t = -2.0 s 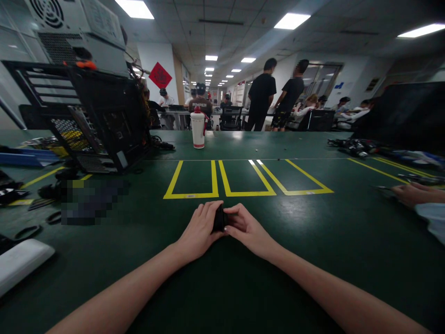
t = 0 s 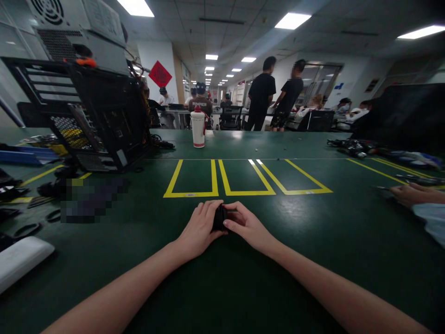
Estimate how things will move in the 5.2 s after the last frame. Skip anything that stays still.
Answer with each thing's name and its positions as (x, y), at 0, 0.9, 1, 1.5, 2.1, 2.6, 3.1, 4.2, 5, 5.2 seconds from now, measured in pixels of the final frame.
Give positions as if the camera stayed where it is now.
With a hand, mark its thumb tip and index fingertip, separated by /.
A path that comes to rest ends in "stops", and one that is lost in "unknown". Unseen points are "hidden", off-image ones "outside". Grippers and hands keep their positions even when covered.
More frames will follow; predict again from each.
left hand: (224, 230)/(226, 203) (225, 230)/(226, 204) (224, 230)/(226, 203) (224, 230)/(225, 204) (224, 237)/(226, 209) stops
right hand: (227, 224)/(224, 211) (227, 223)/(224, 208) (227, 225)/(224, 210) (227, 224)/(223, 210) (227, 231)/(224, 218) (227, 233)/(223, 216) (229, 230)/(224, 217) (228, 234)/(224, 218) (228, 229)/(224, 214) (228, 237)/(226, 219)

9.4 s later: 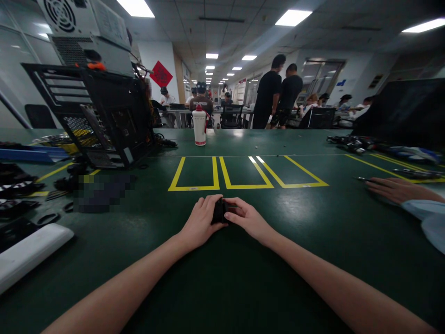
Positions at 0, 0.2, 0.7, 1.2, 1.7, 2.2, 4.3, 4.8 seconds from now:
right hand: (228, 217)/(223, 202) (227, 216)/(225, 205) (228, 213)/(225, 205) (228, 215)/(224, 205) (228, 214)/(225, 204) (228, 215)/(227, 205) (244, 264)/(239, 235) (296, 224)/(286, 218)

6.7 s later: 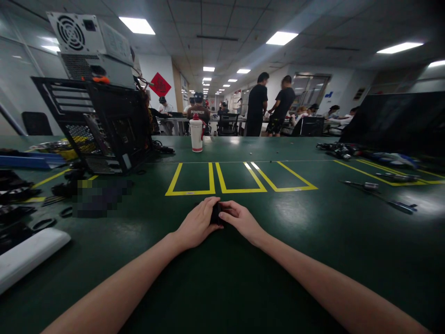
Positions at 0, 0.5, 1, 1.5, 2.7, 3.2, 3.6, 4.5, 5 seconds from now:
small round black part: (216, 213) (216, 213) (215, 213) (216, 213) (215, 211) (213, 211) (213, 214) (208, 230) (208, 237)
left hand: (221, 226)/(222, 200) (220, 226)/(221, 201) (220, 226)/(221, 201) (220, 225)/(220, 200) (220, 223)/(221, 198) (217, 224)/(219, 200) (218, 226)/(219, 203) (212, 242)/(214, 216) (212, 249)/(212, 222)
right hand: (222, 215)/(219, 206) (221, 213)/(218, 205) (221, 214)/(218, 206) (221, 211)/(219, 205) (221, 211)/(218, 204) (219, 215)/(216, 204) (218, 215)/(217, 207) (214, 239)/(212, 222) (214, 248)/(211, 228)

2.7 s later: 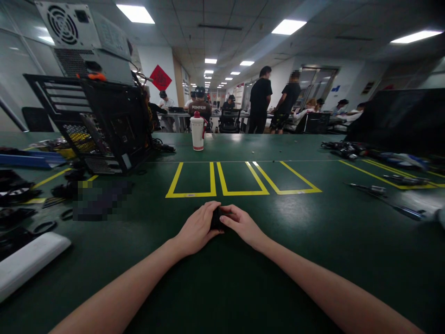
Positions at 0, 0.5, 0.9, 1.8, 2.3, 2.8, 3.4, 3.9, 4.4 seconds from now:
small round black part: (216, 219) (214, 219) (215, 222) (209, 241) (209, 248) (206, 252) (208, 272) (205, 262) (213, 228)
left hand: (221, 231)/(222, 205) (218, 232)/(220, 208) (219, 234)/(220, 210) (213, 252)/(215, 225) (213, 259)/(214, 233) (211, 264)/(212, 235) (213, 284)/(215, 251) (212, 274)/(213, 244) (218, 240)/(218, 215)
right hand: (223, 219)/(220, 211) (220, 224)/(218, 212) (220, 225)/(218, 215) (215, 252)/(214, 232) (215, 261)/(212, 239) (212, 262)/(210, 241) (215, 282)/(211, 258) (214, 268)/(211, 250) (220, 237)/(216, 221)

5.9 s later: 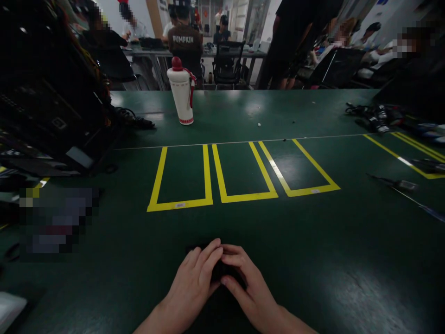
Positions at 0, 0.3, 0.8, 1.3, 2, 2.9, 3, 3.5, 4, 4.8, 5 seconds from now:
small round black part: (221, 270) (219, 287) (215, 316) (217, 316) (213, 300) (209, 308) (210, 307) (209, 316) stops
left hand: (214, 272)/(221, 250) (215, 290)/(222, 265) (223, 318)/(225, 295) (224, 316)/(225, 296) (222, 306)/(219, 280) (217, 314)/(217, 290) (217, 313)/(217, 290) (217, 321)/(218, 299) (218, 317)/(219, 295) stops
right hand: (226, 280)/(220, 262) (225, 300)/(220, 272) outside/(222, 307) (229, 332)/(223, 305) (222, 310)/(216, 288) (220, 322)/(214, 295) (219, 319)/(213, 289) (222, 331)/(218, 302) (224, 332)/(219, 306) outside/(220, 311) (224, 333)/(218, 306)

